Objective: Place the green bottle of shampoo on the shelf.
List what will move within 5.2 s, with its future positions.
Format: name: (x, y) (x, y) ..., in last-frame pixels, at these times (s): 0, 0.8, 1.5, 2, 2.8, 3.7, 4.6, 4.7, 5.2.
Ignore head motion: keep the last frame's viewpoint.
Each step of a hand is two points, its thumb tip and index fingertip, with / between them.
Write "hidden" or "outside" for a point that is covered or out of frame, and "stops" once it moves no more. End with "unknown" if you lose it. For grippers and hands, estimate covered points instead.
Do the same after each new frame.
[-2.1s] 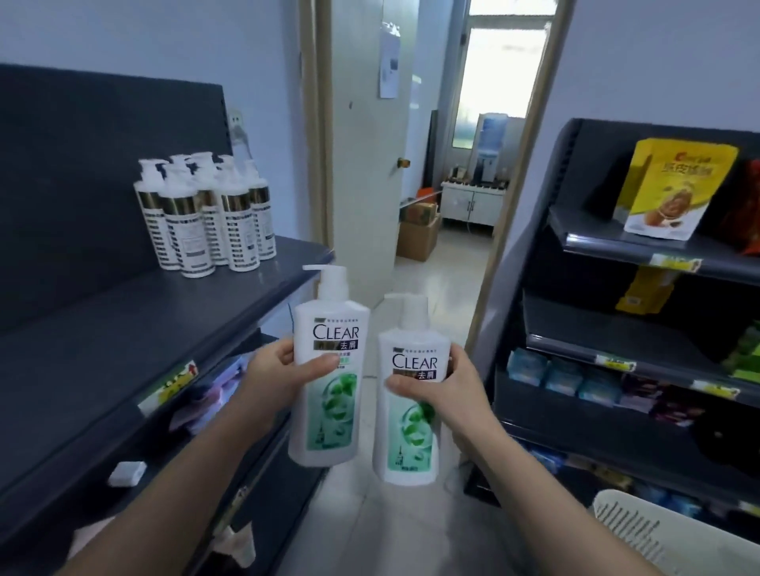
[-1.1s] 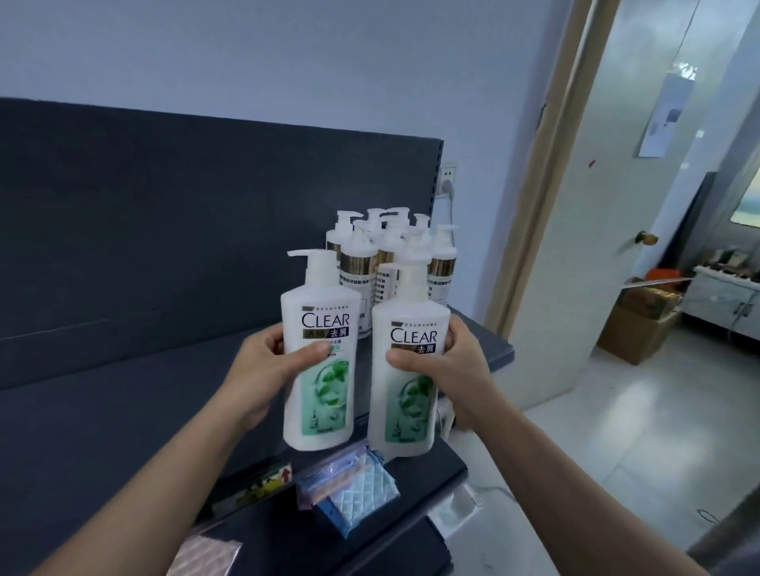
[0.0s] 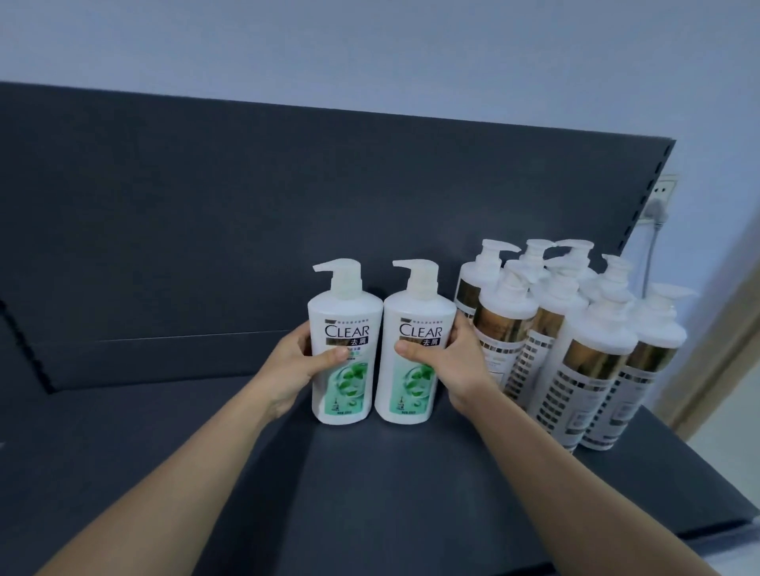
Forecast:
white and green Clear shampoo pump bottle: (344, 350) (342, 325) stops
white and green Clear shampoo pump bottle: (412, 350) (404, 327) stops
left hand: (350, 354)/(346, 329) (349, 355)/(335, 324) (340, 375)/(320, 354) (359, 414)/(358, 382) outside/(522, 560) unknown
right hand: (396, 354)/(422, 317) (380, 362)/(417, 336) (388, 369)/(424, 334) (415, 430)/(430, 377) outside unknown

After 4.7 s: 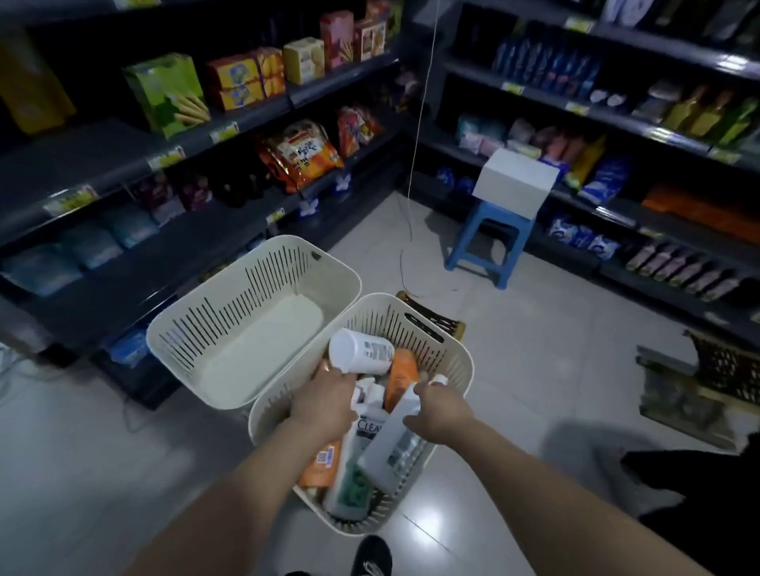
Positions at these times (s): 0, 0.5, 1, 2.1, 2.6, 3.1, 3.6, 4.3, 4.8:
white and green Clear shampoo pump bottle: (361, 353) (361, 353) (361, 353) (355, 363) (354, 350) (311, 360) (96, 453) hidden hidden
white and green Clear shampoo pump bottle: (398, 442) (407, 425) (400, 421) (402, 402) (394, 374) (372, 354) (213, 389) hidden hidden
left hand: (354, 408)/(354, 382) (408, 455)/(396, 441) (402, 436)/(386, 406) (370, 361)/(359, 345) (338, 370)/(365, 340) (327, 333)/(322, 327) (70, 384)/(100, 376) unknown
right hand: (404, 418)/(417, 397) (412, 396)/(425, 399) (406, 370)/(430, 390) (401, 378)/(413, 367) (384, 344)/(388, 344) (348, 318)/(361, 303) (166, 375)/(183, 337) unknown

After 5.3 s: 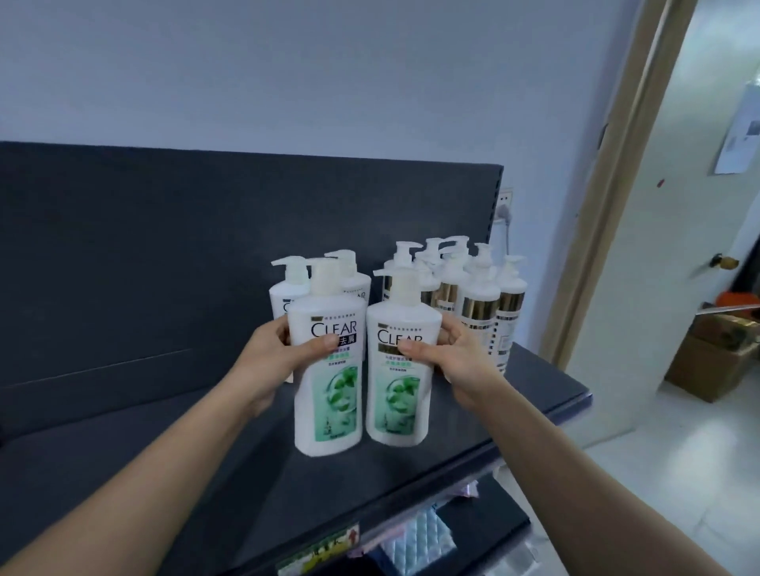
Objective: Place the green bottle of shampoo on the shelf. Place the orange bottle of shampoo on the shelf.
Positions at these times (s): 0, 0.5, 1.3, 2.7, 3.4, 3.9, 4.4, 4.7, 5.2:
white and green Clear shampoo pump bottle: (328, 368) (312, 358) (313, 354) (309, 345) (309, 345) hidden hidden hidden hidden
white and green Clear shampoo pump bottle: (400, 368) (359, 357) (351, 353) (369, 331) stops
left hand: (336, 342)/(332, 327) (322, 340)/(307, 323) (322, 368)/(299, 340) (317, 405)/(298, 378) (496, 529)/(499, 459) outside unknown
right hand: (398, 353)/(409, 316) (372, 339)/(373, 306) (362, 358)/(374, 325) (376, 388)/(392, 345) outside/(630, 531) outside unknown

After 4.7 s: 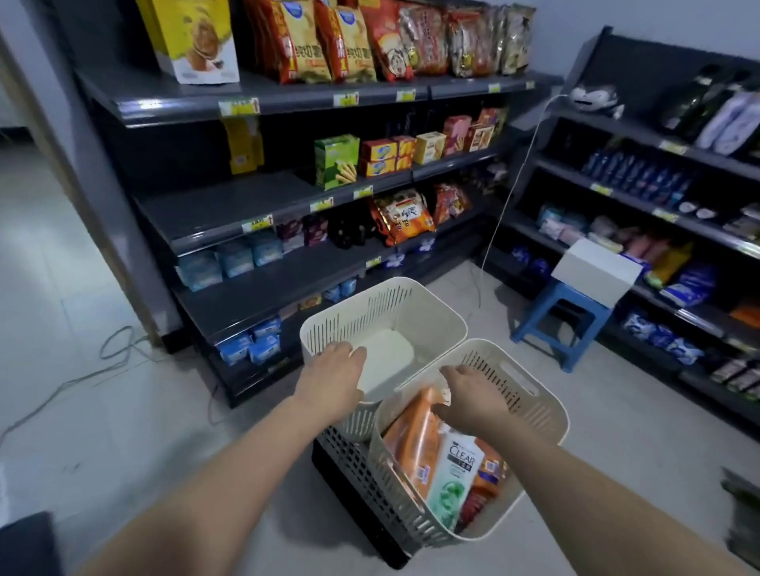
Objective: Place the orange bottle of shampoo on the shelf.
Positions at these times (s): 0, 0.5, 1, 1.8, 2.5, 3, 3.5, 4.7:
white and green Clear shampoo pump bottle: (454, 475) (454, 475) (454, 475) (456, 469) (466, 437) (465, 378) (381, 394) hidden
orange Rejoice shampoo bottle: (420, 442) (420, 442) (424, 440) (431, 447) (439, 411) (411, 365) (290, 420) hidden
left hand: (361, 388)/(359, 356) (439, 420)/(430, 408) (437, 452)/(423, 426) (439, 429)/(428, 420) (453, 402)/(447, 382) (422, 361)/(398, 345) (279, 403)/(261, 389) unknown
right hand: (429, 404)/(441, 370) (479, 444)/(483, 421) (470, 459)/(477, 451) (451, 451)/(465, 453) (457, 429)/(471, 416) (452, 371)/(456, 345) (360, 394)/(353, 346) unknown

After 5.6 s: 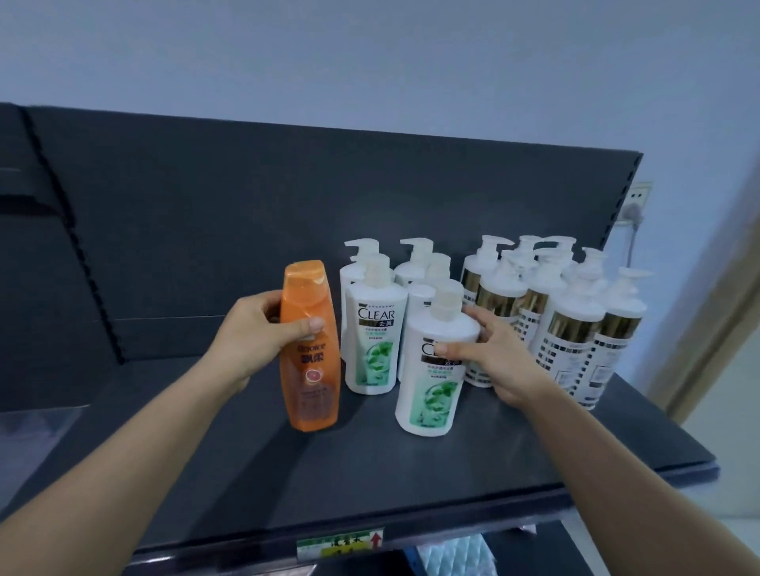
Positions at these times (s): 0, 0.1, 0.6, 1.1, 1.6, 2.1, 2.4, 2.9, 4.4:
white and green Clear shampoo pump bottle: (435, 366) (435, 363) (435, 359) (435, 356) (434, 355) (434, 355) (433, 354) (442, 352) (442, 352)
orange Rejoice shampoo bottle: (310, 347) (310, 348) (307, 328) (313, 309) (307, 304) stops
left hand: (322, 320)/(313, 302) (324, 322)/(314, 304) (319, 311)/(313, 295) (324, 297)/(316, 277) (309, 316)/(302, 297) (309, 320)/(287, 295) (306, 335)/(289, 316) (355, 422)/(358, 386) unknown
right hand: (435, 355)/(445, 314) (437, 350)/(445, 309) (427, 360)/(443, 316) (428, 353)/(443, 318) (431, 358)/(441, 317) (429, 356)/(443, 321) (432, 373)/(451, 342) (482, 484)/(522, 445) unknown

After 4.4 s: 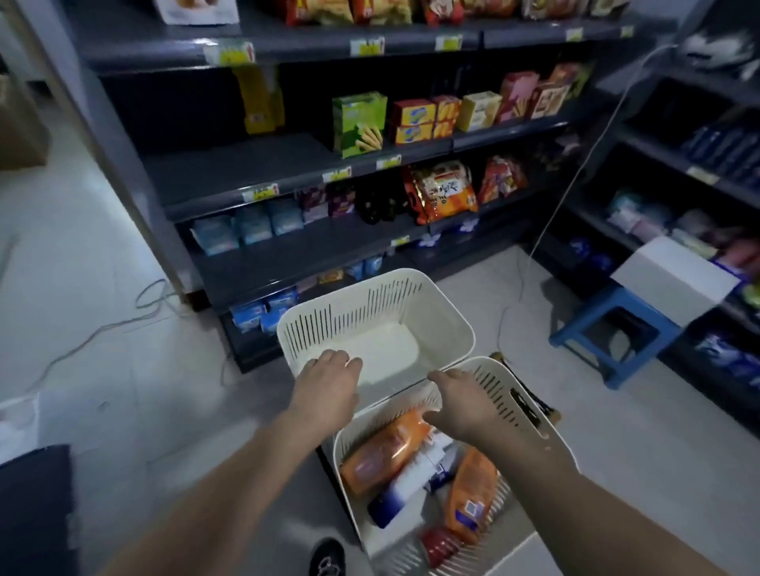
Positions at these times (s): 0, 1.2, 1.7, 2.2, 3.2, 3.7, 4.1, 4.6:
orange Rejoice shampoo bottle: (385, 453) (399, 457) (410, 475) (409, 474) outside hidden hidden hidden
orange Rejoice shampoo bottle: (471, 493) (475, 473) (465, 481) (464, 474) outside hidden hidden hidden
left hand: (354, 388)/(356, 363) (411, 452)/(395, 441) (426, 473)/(414, 463) (425, 471)/(412, 458) outside unknown
right hand: (422, 413)/(429, 373) (450, 481)/(501, 444) (448, 455)/(478, 454) (451, 458)/(452, 446) (191, 510)/(204, 464) outside unknown

